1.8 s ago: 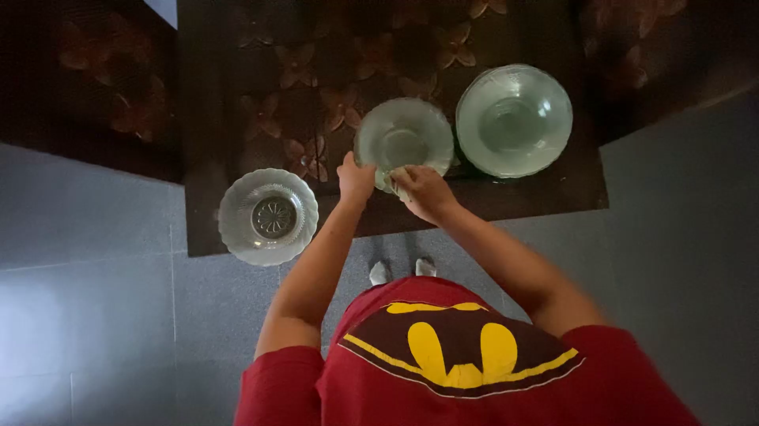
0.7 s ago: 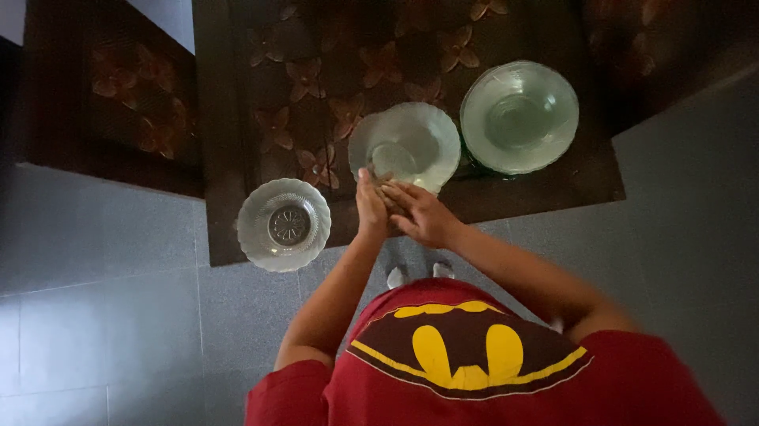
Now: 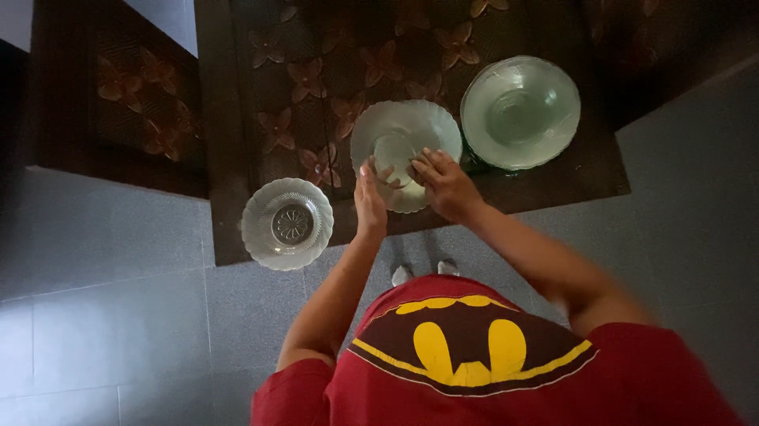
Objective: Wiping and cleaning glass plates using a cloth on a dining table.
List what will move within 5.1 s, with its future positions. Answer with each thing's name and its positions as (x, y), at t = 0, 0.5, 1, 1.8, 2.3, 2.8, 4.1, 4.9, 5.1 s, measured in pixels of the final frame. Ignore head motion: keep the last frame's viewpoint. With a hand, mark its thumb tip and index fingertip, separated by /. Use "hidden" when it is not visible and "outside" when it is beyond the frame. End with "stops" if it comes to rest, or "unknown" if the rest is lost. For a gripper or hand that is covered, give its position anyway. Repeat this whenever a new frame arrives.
small olive-brown cloth: (417, 169) (395, 189) (414, 184) (405, 190) (409, 194) (429, 170) (431, 193) (424, 188) (438, 168)
left hand: (361, 168)/(372, 156) (370, 162)/(367, 148) (370, 170)/(383, 157) (364, 169)/(380, 157) (360, 169)/(376, 160) (355, 164)/(379, 161) (344, 159)/(382, 165) (378, 169)/(381, 152) (374, 172)/(376, 154)
right hand: (425, 181)/(414, 163) (403, 206)/(392, 182) (422, 199)/(403, 184) (415, 208)/(399, 186) (416, 214)/(400, 197) (433, 188)/(416, 171) (431, 201)/(426, 192) (437, 200)/(419, 183) (447, 164)/(445, 168)

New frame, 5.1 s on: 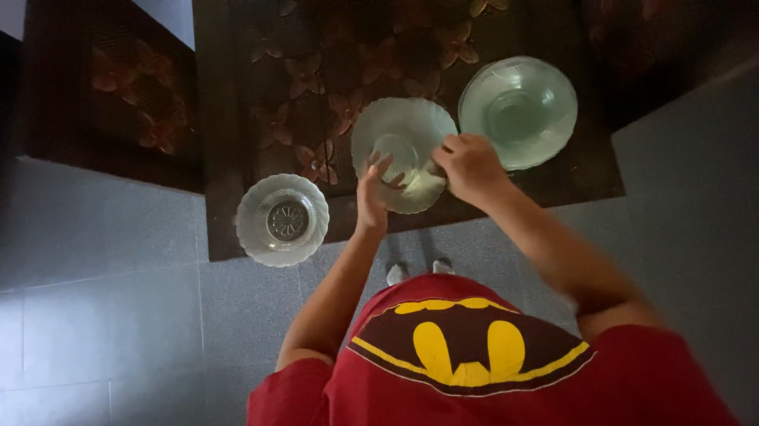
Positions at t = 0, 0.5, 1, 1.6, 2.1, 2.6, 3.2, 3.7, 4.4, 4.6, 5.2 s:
small olive-brown cloth: (436, 164) (404, 186) (425, 174) (418, 173) (404, 184) (429, 153) (408, 180) (406, 184) (428, 170) (410, 186) (426, 174)
right hand: (446, 161)/(444, 165) (412, 206)/(401, 178) (428, 187)/(410, 179) (423, 189)/(409, 172) (411, 208)/(395, 190) (436, 169)/(419, 159) (415, 200)/(398, 182) (414, 206)/(400, 195) (432, 197)/(416, 181) (414, 207)/(399, 191) (439, 197)/(421, 189)

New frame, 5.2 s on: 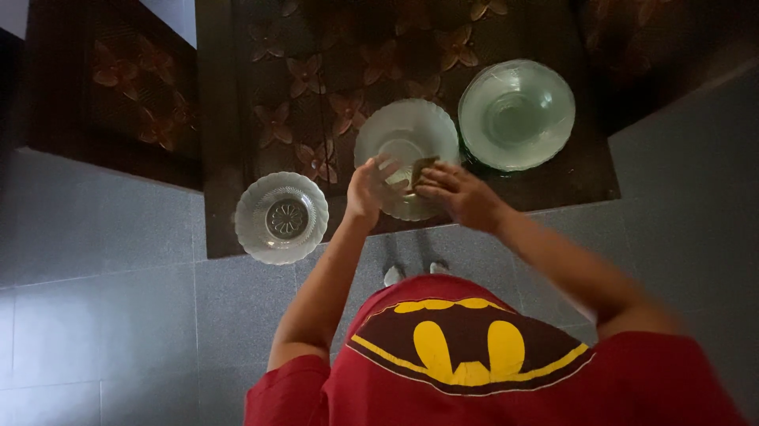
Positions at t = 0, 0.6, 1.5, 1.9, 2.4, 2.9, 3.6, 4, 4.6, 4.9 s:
clear scalloped glass plate: (402, 169) (403, 170) (403, 169) (406, 171) (402, 172) (400, 178) (398, 146) (399, 148) (404, 158) (398, 152)
small olive-brown cloth: (423, 172) (427, 170) (434, 156) (419, 185) (416, 186) (430, 182) (409, 189) (410, 174) (426, 161) (404, 179)
left hand: (369, 159)/(386, 150) (371, 158)/(388, 153) (365, 157)/(387, 155) (366, 153)/(391, 155) (363, 152)/(389, 159) (346, 141)/(392, 165) (400, 166)/(372, 140) (379, 157)/(386, 139) (378, 161)/(383, 146) (372, 161)/(382, 143)
right hand: (436, 195)/(419, 187) (429, 196)/(418, 186) (445, 185)/(427, 168) (433, 210)/(414, 201) (420, 213)/(406, 202) (427, 202)/(418, 190) (399, 201)/(389, 171) (419, 193)/(401, 176) (429, 185)/(412, 164) (410, 203)/(391, 182)

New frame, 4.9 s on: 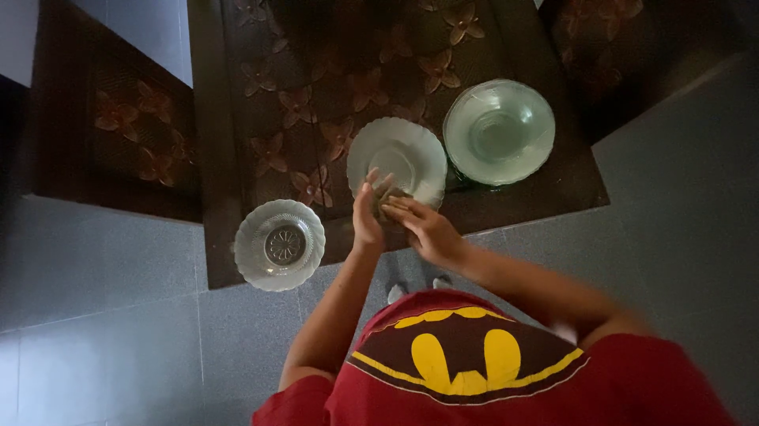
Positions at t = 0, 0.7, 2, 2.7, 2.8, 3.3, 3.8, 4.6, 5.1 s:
clear scalloped glass plate: (388, 176) (398, 187) (404, 190) (413, 188) (415, 188) (411, 191) (412, 185) (404, 191) (399, 186)
small olive-brown cloth: (394, 202) (419, 163) (411, 155) (387, 178) (388, 175) (419, 136) (399, 160) (421, 147) (419, 167)
left hand: (363, 187)/(372, 169) (369, 190)/(380, 177) (375, 192)/(387, 177) (372, 177)/(394, 173) (368, 182)/(395, 174) (372, 186)/(399, 179) (376, 183)/(378, 170) (364, 184)/(387, 181) (358, 180)/(379, 174)
right hand: (401, 225)/(381, 206) (428, 181)/(409, 170) (419, 172)/(404, 158) (387, 204)/(373, 185) (390, 201)/(379, 179) (421, 159)/(409, 142) (396, 180)/(387, 164) (427, 165)/(412, 156) (424, 189)/(409, 180)

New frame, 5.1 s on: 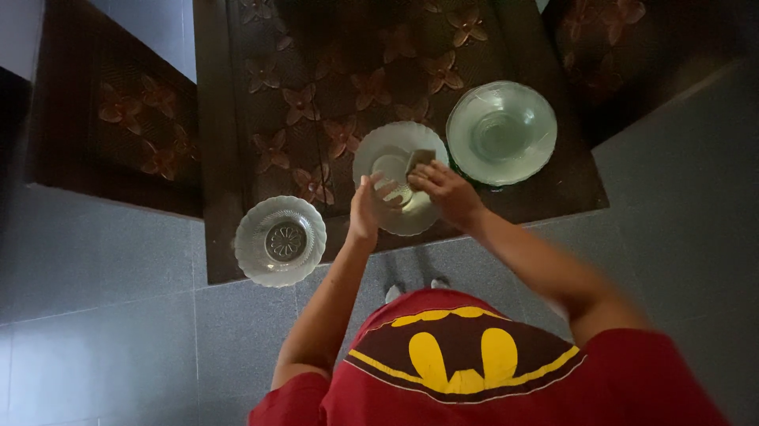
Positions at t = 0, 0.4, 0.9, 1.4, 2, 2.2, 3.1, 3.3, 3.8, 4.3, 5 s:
clear scalloped glass plate: (400, 183) (386, 174) (388, 176) (392, 181) (404, 176) (400, 178) (405, 177) (405, 178) (394, 175) (409, 177) (397, 160)
small olive-brown cloth: (420, 164) (392, 195) (408, 182) (416, 170) (389, 200) (387, 203) (386, 195) (383, 190) (396, 207) (389, 197) (416, 168)
left hand: (359, 177)/(380, 172) (353, 172)/(374, 164) (352, 174)/(372, 166) (352, 177)/(374, 170) (359, 175)/(380, 168) (359, 174)/(380, 167) (369, 170)/(384, 165) (352, 171)/(396, 167) (343, 167)/(379, 162) (362, 169)/(392, 164) (411, 179)/(381, 127)
right hand: (425, 186)/(410, 177) (398, 214)/(379, 200) (415, 207)/(400, 191) (421, 190)/(404, 180) (400, 222)/(375, 203) (399, 224)/(381, 209) (400, 216)/(376, 195) (397, 209)/(370, 190) (404, 230)/(390, 212) (395, 223)/(378, 194) (406, 179)/(400, 150)

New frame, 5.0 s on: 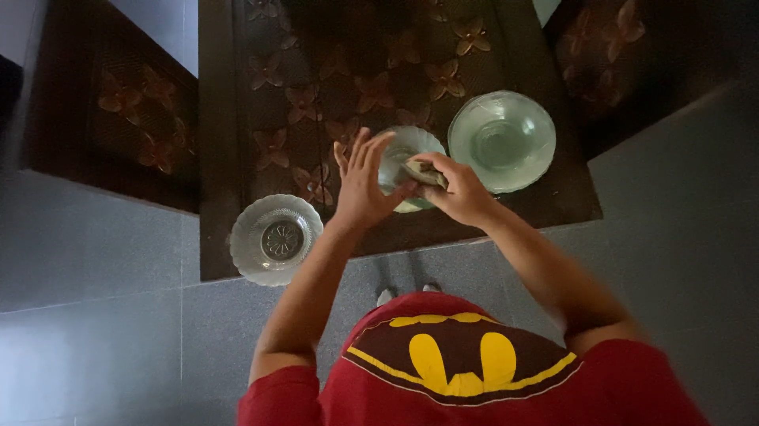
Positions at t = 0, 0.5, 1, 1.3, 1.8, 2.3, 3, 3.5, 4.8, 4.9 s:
clear scalloped glass plate: (407, 166) (412, 181) (416, 180) (418, 178) (423, 174) (420, 157) (428, 165) (424, 161) (403, 166) (403, 166)
small olive-brown cloth: (425, 174) (426, 177) (419, 159) (415, 154) (401, 118) (426, 132) (405, 119) (425, 135) (369, 129) (369, 130)
left hand: (419, 185)/(393, 132) (419, 186)/(415, 160) (409, 162)/(404, 153) (411, 150)/(402, 147) (383, 117)/(385, 107) (435, 160)/(442, 137) (407, 140)/(402, 117) (430, 161)/(433, 132) (370, 147)/(361, 126) (374, 151)/(365, 129)
right hand: (415, 185)/(410, 156) (416, 186)/(416, 159) (422, 171)/(442, 165) (421, 163)/(441, 163) (432, 154)/(448, 166) (453, 132)/(442, 154) (444, 148)/(438, 162) (455, 145)/(441, 159) (413, 167)/(410, 167) (409, 172)/(406, 170)

